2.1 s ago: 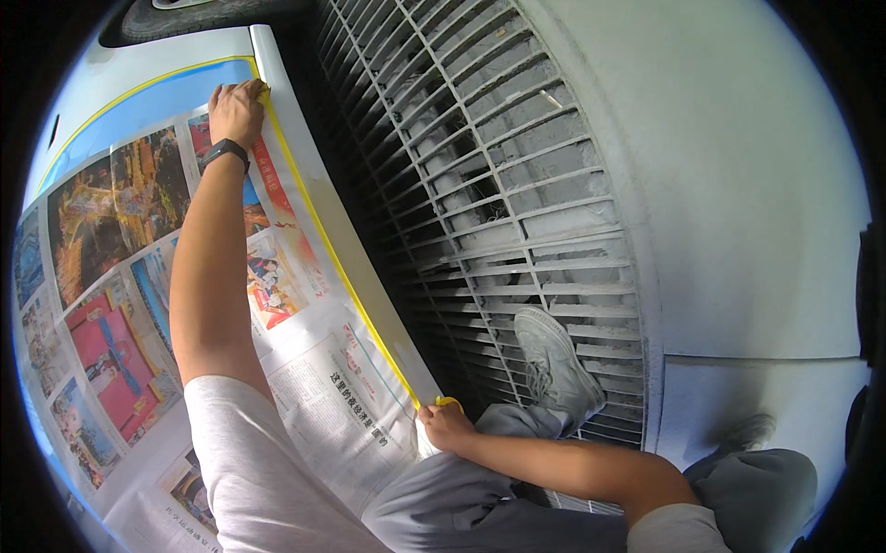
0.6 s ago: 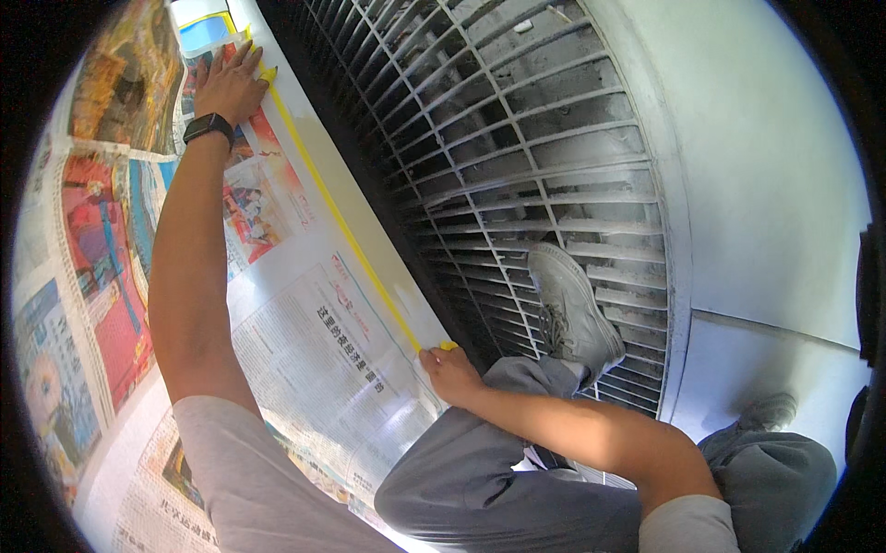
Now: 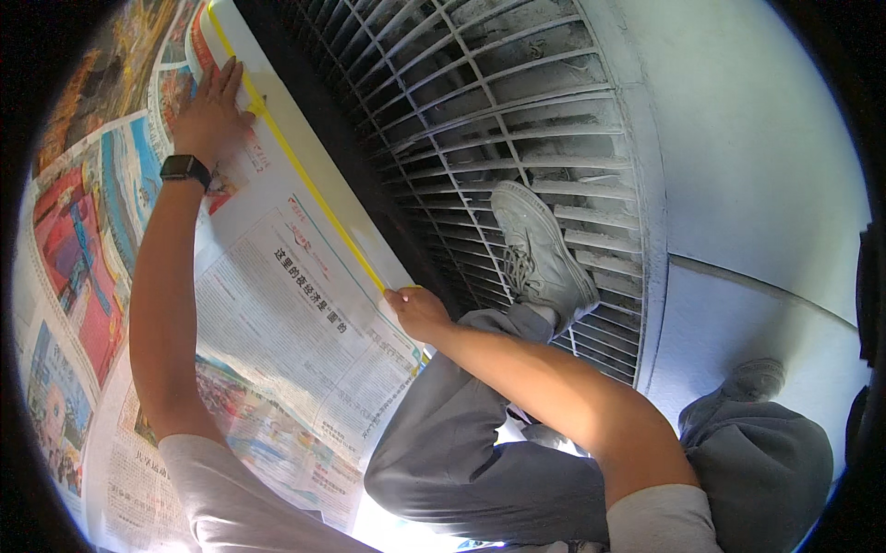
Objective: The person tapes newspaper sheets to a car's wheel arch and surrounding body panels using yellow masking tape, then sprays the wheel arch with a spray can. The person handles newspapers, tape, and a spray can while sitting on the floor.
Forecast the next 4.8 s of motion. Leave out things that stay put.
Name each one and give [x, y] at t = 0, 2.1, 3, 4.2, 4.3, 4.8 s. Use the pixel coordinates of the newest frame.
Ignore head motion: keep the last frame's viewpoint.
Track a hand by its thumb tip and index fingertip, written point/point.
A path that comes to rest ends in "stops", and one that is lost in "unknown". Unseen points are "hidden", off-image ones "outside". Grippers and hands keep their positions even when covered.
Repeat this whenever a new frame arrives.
newspaper sheet with color photos: [201, 270] [189, 228] [151, 265] [173, 243] [176, 236] [150, 234]
yellow masking tape roll: [411, 290] [293, 255] [71, 328] [71, 326] [68, 357] [69, 169]
left hand: [239, 113]/[237, 61] [191, 329]/[167, 283] [82, 379]/[77, 377] [84, 355]/[82, 360] [87, 358]/[82, 359] [55, 174]/[55, 163]
right hand: [385, 291]/[397, 309] [328, 308]/[293, 304] [93, 339]/[75, 363] [82, 354]/[81, 344] [85, 382]/[81, 376] [71, 186]/[69, 162]

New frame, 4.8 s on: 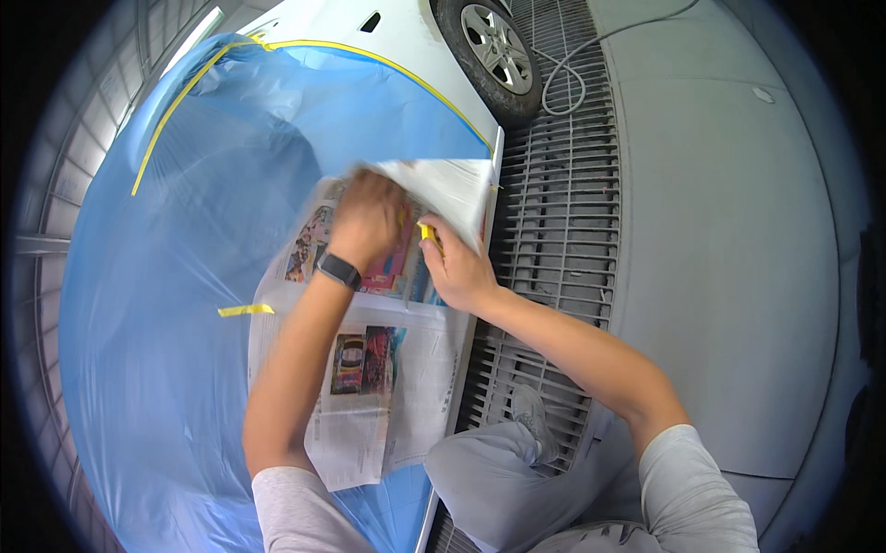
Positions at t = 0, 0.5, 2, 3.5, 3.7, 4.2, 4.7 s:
newspaper sheet with color photos: [381, 290] [373, 300] [361, 281] stops
yellow masking tape roll: [428, 232] [457, 238] [354, 154] [501, 290] [498, 314] [484, 282] [480, 282]
left hand: [401, 204]/[398, 191] [412, 224]/[430, 192] [270, 133]/[275, 130] [478, 272]/[484, 269] [472, 215]/[479, 217] [475, 162]/[479, 164] [475, 164]/[480, 166]
right hand: [427, 247]/[425, 224] [450, 247]/[457, 220] [343, 174]/[322, 156] [496, 302]/[506, 278] [493, 316]/[495, 301] [475, 282]/[478, 267] [468, 281]/[472, 266]

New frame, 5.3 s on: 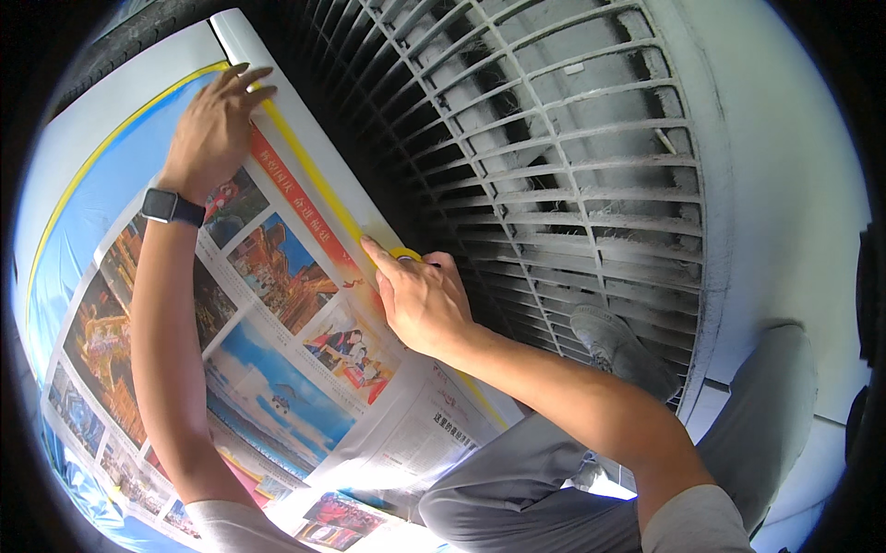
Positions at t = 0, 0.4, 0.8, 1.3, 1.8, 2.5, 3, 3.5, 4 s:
yellow masking tape roll: [404, 257] [404, 259] [407, 258] hidden hidden hidden hidden [524, 381] hidden
left hand: [238, 109]/[260, 78] [228, 131]/[265, 92] [228, 138]/[270, 104] [337, 232]/[347, 201] [312, 217]/[334, 193] [312, 216]/[326, 189] [459, 395]/[462, 352] [473, 384]/[472, 354] [467, 389]/[467, 366]
right hand: [382, 278]/[369, 241] [388, 280]/[371, 243] [384, 279]/[370, 245] [392, 270]/[377, 242] [505, 399]/[505, 390] [494, 404]/[495, 405] [491, 399]/[494, 403] [498, 372]/[499, 371] [532, 417]/[526, 411]

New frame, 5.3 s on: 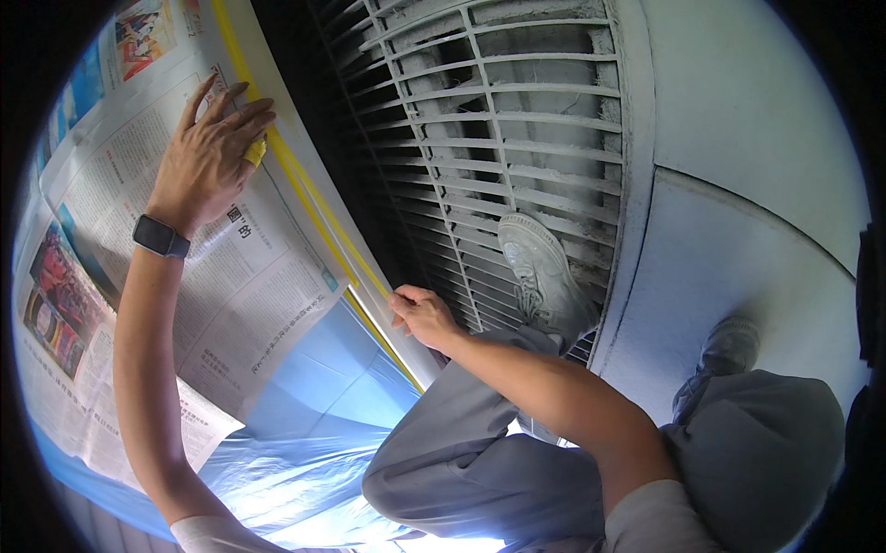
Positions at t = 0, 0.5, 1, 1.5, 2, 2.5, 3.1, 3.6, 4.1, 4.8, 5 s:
yellow masking tape roll: hidden hidden hidden hidden [413, 274] [428, 233] [483, 213] outside hidden hidden hidden
left hand: [248, 141]/[270, 112] [265, 153]/[279, 130] [304, 205]/[305, 179] [359, 315]/[363, 282] [364, 330]/[369, 291] [360, 288]/[362, 244] [427, 412]/[411, 366] [541, 493]/[562, 446] unknown
right hand: [391, 298]/[389, 307] [369, 301]/[373, 308] [368, 300]/[370, 307] [367, 300]/[373, 309] [392, 297]/[395, 293] [404, 249]/[408, 243] [474, 219]/[473, 181] outside unknown

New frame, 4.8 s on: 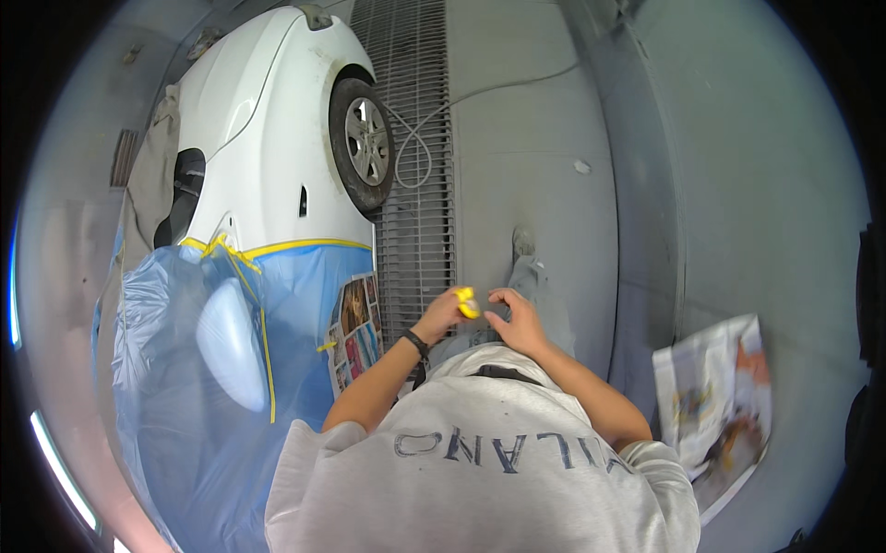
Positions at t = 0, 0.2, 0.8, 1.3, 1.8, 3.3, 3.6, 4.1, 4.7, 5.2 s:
yellow masking tape roll: [468, 307] [446, 254] [416, 178] [406, 60] outside outside outside outside outside outside
left hand: [470, 308]/[478, 294] [438, 237]/[453, 237] [422, 180]/[417, 186] [416, 60]/[413, 60] outside outside outside outside outside outside
right hand: [489, 314]/[493, 298] [484, 259]/[483, 249] [584, 93]/[587, 99] [535, 15]/[542, 26] outside outside outside outside outside outside

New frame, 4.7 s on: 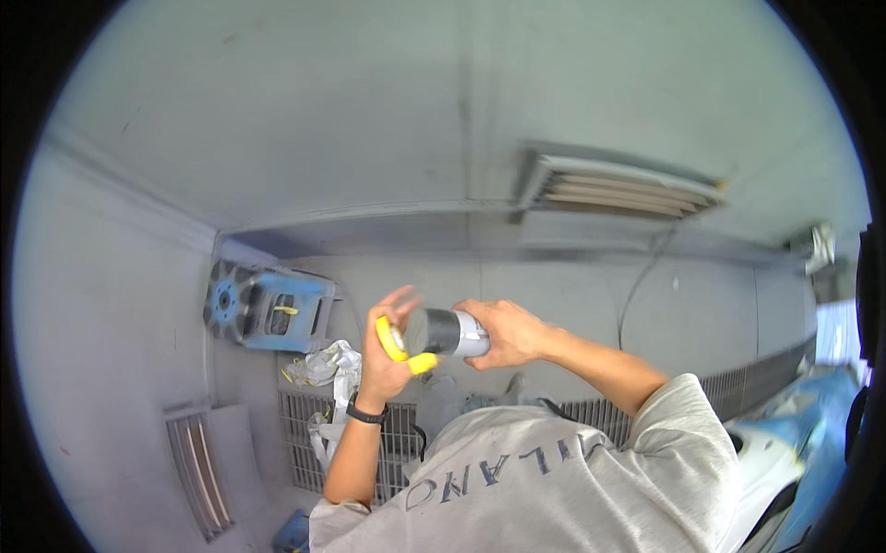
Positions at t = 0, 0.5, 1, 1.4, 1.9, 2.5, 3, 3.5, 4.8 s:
yellow masking tape roll: [389, 339] [645, 356] [676, 273] [699, 301] [731, 316] [762, 300] [810, 312] [831, 328] [786, 322]
gray spray can: [469, 335] [705, 398] [773, 331] [793, 319] [822, 389] [832, 402] [845, 379] [852, 347] [786, 362]
black spray can cap: [432, 332] [662, 369] [698, 296] [734, 309] [764, 333] [793, 310] [836, 313] [853, 331] [802, 348]
left hand: [433, 351]/[401, 325] [651, 384]/[654, 351] [678, 294]/[679, 289] [704, 306]/[703, 318] [734, 324]/[731, 329] [766, 305]/[761, 312] [813, 315]/[810, 326] [833, 327]/[826, 343] [789, 319]/[781, 322]
right hand: [472, 358]/[459, 312] [631, 404]/[655, 369] [713, 356]/[745, 338] [745, 337]/[778, 351] [795, 391]/[806, 405] [815, 392]/[819, 413] [839, 374]/[840, 394] [838, 353]/[842, 366] [775, 362]/[766, 366]

